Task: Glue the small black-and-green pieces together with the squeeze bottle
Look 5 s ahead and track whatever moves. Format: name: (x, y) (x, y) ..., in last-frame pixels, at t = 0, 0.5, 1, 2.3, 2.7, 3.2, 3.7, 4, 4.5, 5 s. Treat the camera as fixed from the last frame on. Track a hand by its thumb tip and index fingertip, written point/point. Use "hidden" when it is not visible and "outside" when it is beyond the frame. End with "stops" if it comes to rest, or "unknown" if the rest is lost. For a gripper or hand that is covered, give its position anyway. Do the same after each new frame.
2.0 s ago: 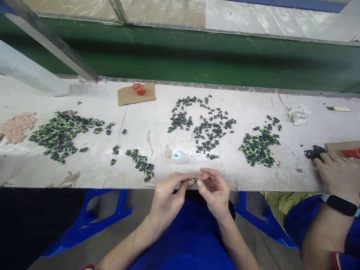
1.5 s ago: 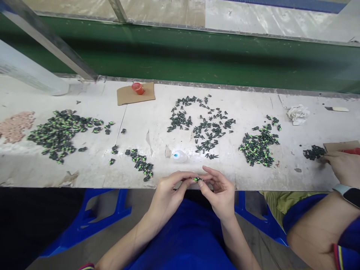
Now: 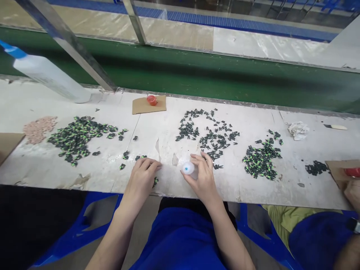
small squeeze bottle with blue tip: (188, 169) (228, 181) (220, 177) (216, 176) (215, 177) (216, 177) (194, 160) (190, 161) stops
black-and-green piece: hidden hidden (193, 175) (193, 175) (193, 175) (193, 175) (190, 178) (178, 178) (200, 180) (206, 177)
small black piece: hidden hidden hidden hidden hidden hidden hidden hidden (219, 169) (213, 178)
left hand: (158, 165)/(164, 169) (194, 176)/(196, 178) (190, 176)/(194, 175) (190, 175)/(193, 175) (190, 176)/(193, 175) (190, 176)/(193, 175) (185, 176)/(190, 177) (174, 179)/(176, 178) (198, 181)/(201, 179) (203, 178)/(207, 176)
right hand: (183, 171)/(187, 164) (230, 180)/(224, 173) (217, 174)/(217, 178) (213, 173)/(215, 180) (212, 174)/(214, 180) (215, 173)/(217, 180) (188, 166)/(198, 157) (196, 170)/(205, 157) (224, 166)/(221, 169) (217, 177)/(213, 175)

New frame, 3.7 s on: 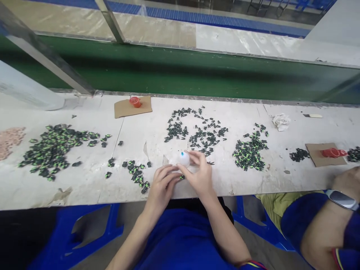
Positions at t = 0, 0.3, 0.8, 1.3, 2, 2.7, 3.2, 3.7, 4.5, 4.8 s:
small squeeze bottle with blue tip: (184, 159) (180, 160) (180, 160) (180, 160) (180, 160) (180, 160) (180, 160) (180, 160) (214, 170) (209, 170)
black-and-green piece: (182, 178) (170, 179) (192, 178) (198, 174) (197, 192) (192, 202) (198, 185) hidden hidden hidden
small black piece: hidden hidden (211, 165) (204, 175) (200, 192) (195, 202) (200, 185) hidden hidden hidden
left hand: (177, 176)/(182, 176) (165, 181)/(168, 179) (190, 180)/(193, 177) (194, 176)/(199, 173) (195, 201)/(201, 194) (188, 212)/(198, 205) (196, 193)/(200, 179) (151, 160)/(155, 158) (184, 174)/(187, 172) (185, 173)/(186, 171)
right hand: (179, 165)/(189, 156) (188, 168)/(196, 154) (215, 162)/(213, 165) (208, 173)/(204, 172) (202, 195)/(199, 189) (197, 201)/(198, 198) (204, 185)/(201, 179) (198, 164)/(206, 148) (211, 169)/(211, 166) (208, 166)/(207, 171)

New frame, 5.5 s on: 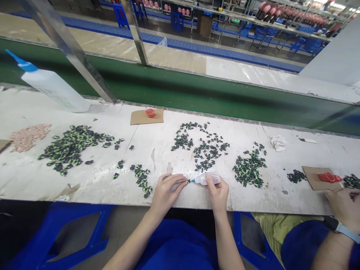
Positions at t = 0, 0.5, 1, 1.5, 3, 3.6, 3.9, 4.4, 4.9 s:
small squeeze bottle with blue tip: (208, 179) (207, 179) (207, 179) (219, 179) (201, 182) stops
black-and-green piece: (188, 181) (188, 181) (188, 181) (188, 181) (190, 191) (198, 198) (198, 198) (198, 197) (200, 200)
small black piece: hidden hidden hidden hidden (211, 187) (203, 199) (201, 196) (199, 195) (202, 200)
left hand: (186, 181)/(187, 181) (186, 182)/(186, 181) (186, 181)/(186, 181) (186, 181)/(186, 181) (188, 192)/(191, 188) (193, 200)/(202, 196) (194, 201)/(201, 196) (195, 202)/(201, 197) (198, 205)/(203, 200)
right hand: (207, 175)/(205, 180) (208, 175)/(206, 180) (207, 175)/(206, 181) (218, 177)/(216, 178) (213, 188)/(212, 187) (207, 202)/(199, 196) (203, 200)/(198, 192) (202, 203)/(195, 197) (203, 205)/(203, 195)

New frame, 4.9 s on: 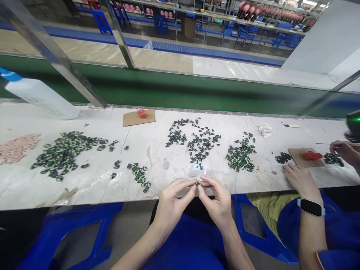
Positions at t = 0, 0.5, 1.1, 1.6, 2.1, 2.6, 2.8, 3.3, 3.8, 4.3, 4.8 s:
small squeeze bottle with blue tip: (196, 170) (196, 170) (196, 170) (206, 167) (207, 173) (205, 175) (204, 174) (205, 175) (205, 175) (208, 175) (185, 168)
black-and-green piece: (197, 184) (211, 185) hidden hidden hidden hidden hidden hidden hidden hidden hidden
small black piece: (198, 183) (213, 183) hidden hidden hidden hidden hidden hidden hidden hidden hidden
black-and-green piece: hidden hidden hidden hidden (186, 178) (186, 178) (187, 178) (186, 178) (187, 178) (186, 178) (173, 179)
left hand: (195, 188)/(199, 184) (195, 191)/(197, 180) (143, 168)/(150, 169) (177, 172)/(181, 173) (186, 178)/(186, 175) (185, 179)/(185, 176) (185, 178)/(185, 175) (185, 178)/(185, 176) (185, 179)/(185, 176) (184, 179)/(185, 176) (172, 179)/(174, 178)
right hand: (200, 188)/(198, 179) (217, 182)/(214, 178) (197, 176)/(202, 161) (204, 172)/(205, 164) (207, 171)/(207, 178) (205, 173)/(203, 178) (204, 172)/(203, 178) (205, 173)/(204, 177) (204, 173)/(203, 178) (209, 172)/(208, 176) (180, 174)/(191, 168)

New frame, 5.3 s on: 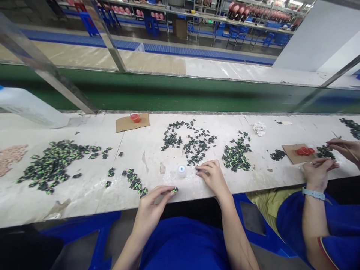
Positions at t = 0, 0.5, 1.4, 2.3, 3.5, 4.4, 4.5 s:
small squeeze bottle with blue tip: (182, 172) (182, 172) (182, 172) (182, 172) (195, 169) (195, 172) (195, 172)
black-and-green piece: (175, 190) (188, 189) (188, 186) (192, 188) hidden hidden hidden
small black piece: (197, 171) (207, 171) (190, 184) (193, 187) hidden hidden hidden
black-and-green piece: hidden hidden hidden hidden (171, 179) (178, 178) (178, 178)
left hand: (173, 191)/(174, 191) (185, 191)/(189, 190) (186, 186)/(190, 186) (189, 191)/(195, 188) (167, 181)/(173, 176) (174, 180)/(175, 168) (174, 180)/(174, 168)
right hand: (197, 171)/(194, 170) (209, 174)/(202, 171) (193, 187)/(187, 186) (196, 192)/(192, 193) (191, 174)/(197, 170) (194, 170)/(194, 173) (194, 170)/(193, 173)

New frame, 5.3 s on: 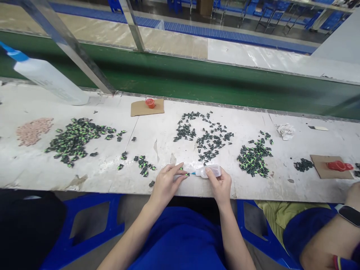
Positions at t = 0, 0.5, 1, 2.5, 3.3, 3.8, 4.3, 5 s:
small squeeze bottle with blue tip: (209, 172) (207, 173) (208, 173) (194, 177) stops
black-and-green piece: (188, 174) (188, 174) (187, 174) (173, 175) (207, 197) (209, 201) (209, 198) (212, 205)
small black piece: hidden hidden hidden (216, 162) (209, 194) (212, 199) (211, 198) (214, 203)
left hand: (184, 174)/(186, 164) (184, 175)/(186, 164) (184, 175)/(186, 164) (171, 178)/(171, 176) (203, 201)/(211, 198) (210, 206)/(211, 203) (205, 201)/(208, 198) (206, 201)/(216, 207)
right hand: (207, 168)/(206, 172) (206, 169)/(205, 173) (207, 169)/(206, 173) (220, 163)/(215, 165) (209, 197)/(208, 193) (212, 200)/(212, 199) (210, 202)/(210, 201) (212, 203)/(214, 203)

